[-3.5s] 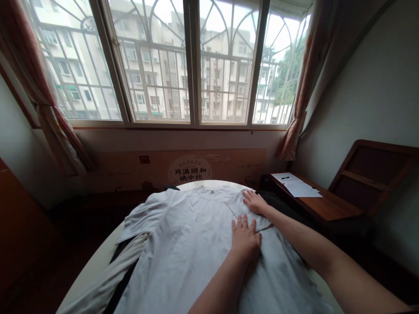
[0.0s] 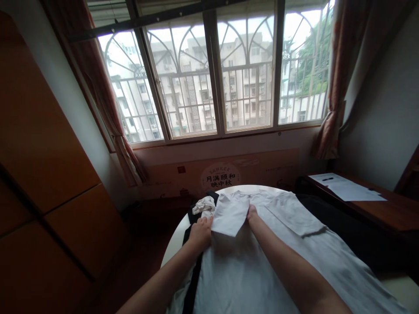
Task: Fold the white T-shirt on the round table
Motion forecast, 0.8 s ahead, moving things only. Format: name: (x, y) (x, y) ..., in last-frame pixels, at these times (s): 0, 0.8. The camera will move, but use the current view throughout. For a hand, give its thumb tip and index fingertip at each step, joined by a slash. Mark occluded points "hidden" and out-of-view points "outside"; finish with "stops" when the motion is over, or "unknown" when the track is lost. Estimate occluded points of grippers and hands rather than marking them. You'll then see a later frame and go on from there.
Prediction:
left hand: (209, 230)/(213, 216) (207, 231)/(211, 233)
right hand: (238, 195)/(238, 194) (218, 191)/(219, 191)

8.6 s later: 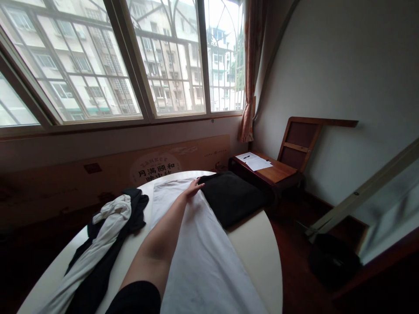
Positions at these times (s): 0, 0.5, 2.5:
white T-shirt: (195, 250) (194, 270) (180, 302)

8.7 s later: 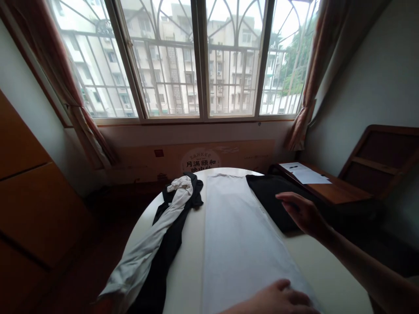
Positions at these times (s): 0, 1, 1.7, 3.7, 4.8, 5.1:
white T-shirt: (241, 234) (258, 283) (262, 286) outside (247, 255) (247, 257)
left hand: outside outside outside (214, 311)/(199, 270) (239, 240)/(236, 221) (236, 265)/(232, 239)
right hand: (283, 204)/(277, 200) outside outside (385, 277)/(357, 262) (263, 257)/(250, 229) outside/(270, 270)

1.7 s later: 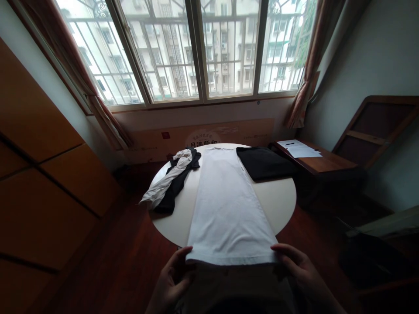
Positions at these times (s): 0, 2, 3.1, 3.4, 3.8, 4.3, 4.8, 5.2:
white T-shirt: (226, 201) (224, 207) (223, 191) (223, 193) (220, 191) (219, 189) (219, 184) (218, 170)
left hand: (194, 270)/(191, 249) (183, 176)/(182, 174) (218, 183)/(218, 174) (214, 195)/(214, 184) (197, 223)/(207, 206) (189, 216)/(200, 210) (195, 191)/(198, 194) (192, 170)/(194, 175)
right hand: (278, 251)/(270, 248) (268, 173)/(265, 174) (230, 189)/(225, 176) (241, 214)/(234, 197) (257, 217)/(243, 203) (256, 218)/(244, 205) (253, 208)/(245, 203) (253, 172)/(247, 174)

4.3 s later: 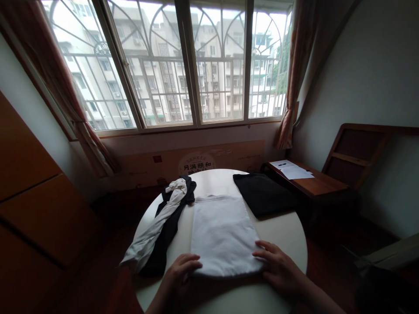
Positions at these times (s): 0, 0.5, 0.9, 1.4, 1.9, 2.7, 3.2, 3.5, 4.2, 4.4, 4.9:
white T-shirt: (223, 234) (222, 227) (222, 213) (259, 195) (267, 153) (264, 186) (266, 191) stops
left hand: (189, 280)/(202, 268) (197, 247)/(200, 248) (194, 224)/(196, 227) (227, 147)/(225, 147) (252, 150)/(252, 150) (259, 198)/(263, 198) (264, 214)/(264, 209) (268, 219)/(269, 206) (261, 250)/(259, 229) (253, 251)/(256, 236) (253, 249)/(257, 238)
right hand: (271, 275)/(254, 256) (265, 260)/(255, 253) (264, 221)/(256, 220) (286, 143)/(281, 143) (288, 146)/(286, 146) (294, 188)/(290, 190) (295, 191)/(289, 190) (256, 191)/(253, 184) (240, 187)/(239, 181) (236, 184)/(236, 179) (234, 179)/(234, 175)

